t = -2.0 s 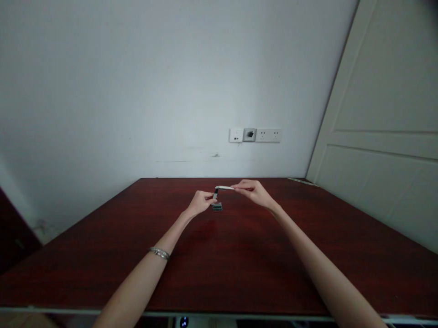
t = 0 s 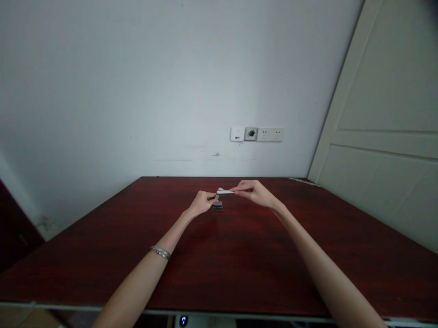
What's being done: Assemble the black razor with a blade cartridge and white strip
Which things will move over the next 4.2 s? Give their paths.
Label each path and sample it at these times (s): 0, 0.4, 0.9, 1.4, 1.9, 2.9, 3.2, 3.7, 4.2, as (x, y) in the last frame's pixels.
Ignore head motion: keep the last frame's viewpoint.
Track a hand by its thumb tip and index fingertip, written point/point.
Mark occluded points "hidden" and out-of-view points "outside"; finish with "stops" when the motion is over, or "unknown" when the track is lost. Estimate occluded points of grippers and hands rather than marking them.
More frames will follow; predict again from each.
white toothbrush: (232, 192) (233, 182) (229, 185) (235, 183) (234, 184) (230, 187) (238, 183) (226, 189) (225, 189)
left hand: (218, 201)/(219, 202) (221, 198)/(223, 194) (219, 198)/(220, 199) (220, 200)/(221, 198) (221, 201)/(216, 198) (221, 200)/(215, 199) (221, 201)/(216, 198) (221, 197)/(222, 193) (221, 196)/(221, 194)
right hand: (236, 191)/(230, 189) (237, 184)/(232, 179) (232, 189)/(226, 183) (237, 185)/(235, 183) (236, 186)/(233, 186) (234, 189)/(230, 187) (239, 185)/(236, 184) (229, 192)/(225, 183) (228, 193)/(224, 185)

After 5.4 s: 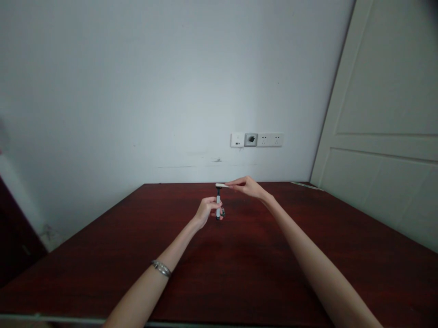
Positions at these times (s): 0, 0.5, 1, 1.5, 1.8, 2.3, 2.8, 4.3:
white toothbrush: (228, 186) (228, 186) (230, 185) (235, 187) (234, 190) (234, 192) (234, 194) (231, 190)
right hand: (231, 188)/(225, 186) (231, 188)/(226, 185) (232, 187)/(228, 183) (236, 189)/(236, 192) (235, 192)/(235, 194) (235, 193)/(235, 195) (236, 194)/(235, 196) (232, 192)/(231, 193)

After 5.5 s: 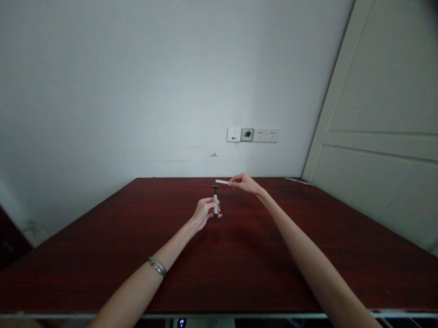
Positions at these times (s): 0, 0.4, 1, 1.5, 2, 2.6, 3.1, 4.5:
white toothbrush: (229, 183) (229, 185) (228, 188) (228, 185) (236, 176) (237, 210) (232, 216) (231, 210)
right hand: (228, 185)/(228, 187) (230, 187)/(229, 188) (229, 189)/(228, 191) (228, 187)/(228, 189) (236, 178)/(236, 181) (236, 203)/(233, 207) (229, 206)/(227, 213) (228, 204)/(227, 212)

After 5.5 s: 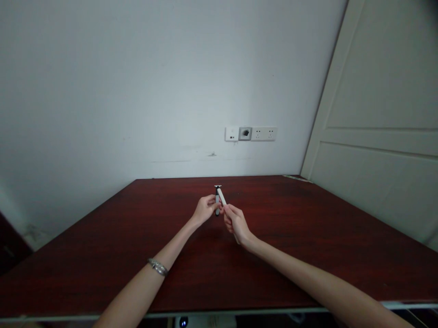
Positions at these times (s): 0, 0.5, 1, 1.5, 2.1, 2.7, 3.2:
white toothbrush: (227, 212) (225, 207) (225, 203) (223, 202) (226, 206) (225, 205) (222, 216)
right hand: (225, 203)/(223, 212) (223, 203)/(221, 211) (222, 198)/(220, 206) (222, 195)/(220, 203) (224, 197)/(223, 205) (224, 199)/(223, 207) (221, 203)/(219, 212)

